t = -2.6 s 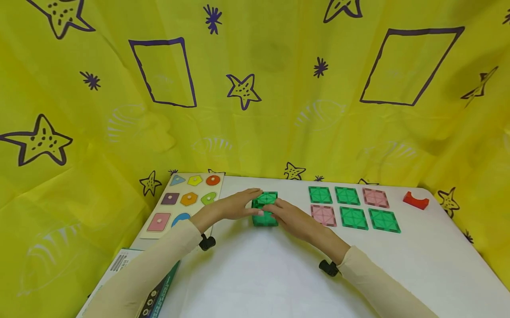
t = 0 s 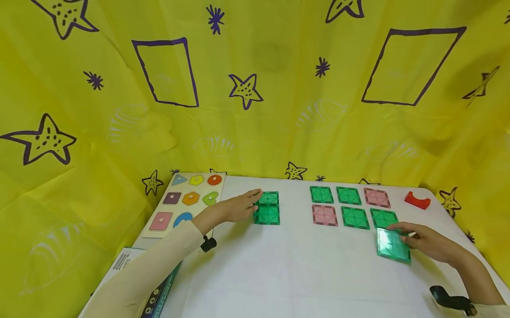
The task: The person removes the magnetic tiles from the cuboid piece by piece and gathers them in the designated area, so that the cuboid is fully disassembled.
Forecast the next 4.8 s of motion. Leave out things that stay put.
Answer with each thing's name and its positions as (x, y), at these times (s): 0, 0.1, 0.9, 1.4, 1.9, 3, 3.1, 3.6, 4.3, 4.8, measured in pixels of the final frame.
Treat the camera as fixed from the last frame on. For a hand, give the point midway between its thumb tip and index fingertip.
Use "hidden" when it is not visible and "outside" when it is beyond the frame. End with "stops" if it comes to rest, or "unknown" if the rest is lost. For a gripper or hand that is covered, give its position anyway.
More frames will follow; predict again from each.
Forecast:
green square magnetic tile: (269, 198) (269, 198) (269, 198) (269, 198) (269, 198) (267, 197) (266, 197) (269, 194) (283, 190) (316, 194)
right hand: (399, 235) (401, 236) (395, 235) (328, 209) (277, 196) (272, 193) (272, 193) (275, 190) (290, 184) (324, 189)

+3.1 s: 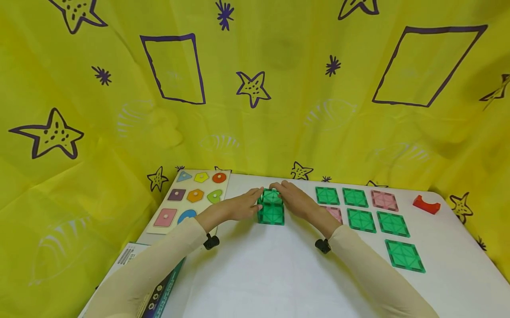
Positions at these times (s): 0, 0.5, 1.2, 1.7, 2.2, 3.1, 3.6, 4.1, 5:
green square magnetic tile: (272, 197) (275, 194) (288, 190) (323, 195) (361, 221) (370, 252) stops
right hand: (278, 193) (280, 190) (295, 184) (331, 191) (368, 214) (373, 243) (372, 245) (361, 241) (284, 212)

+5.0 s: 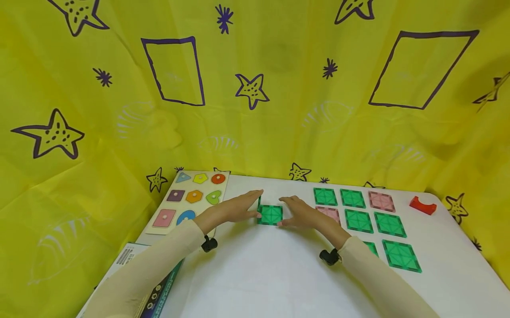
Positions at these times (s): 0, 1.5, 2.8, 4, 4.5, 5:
green square magnetic tile: (270, 215) (284, 209) (336, 239) (332, 247) stops
right hand: (283, 213) (290, 209) (340, 240) (329, 250) (284, 219) (263, 212)

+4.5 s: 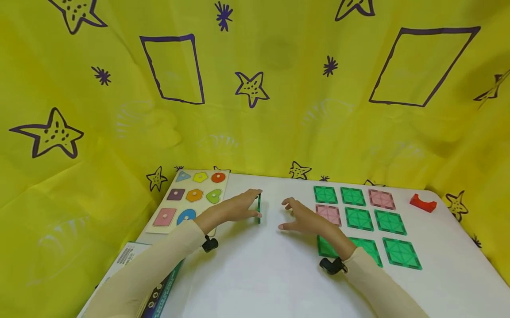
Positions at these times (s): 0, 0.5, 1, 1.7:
right hand: (284, 217) (263, 210) (262, 211) (272, 212)

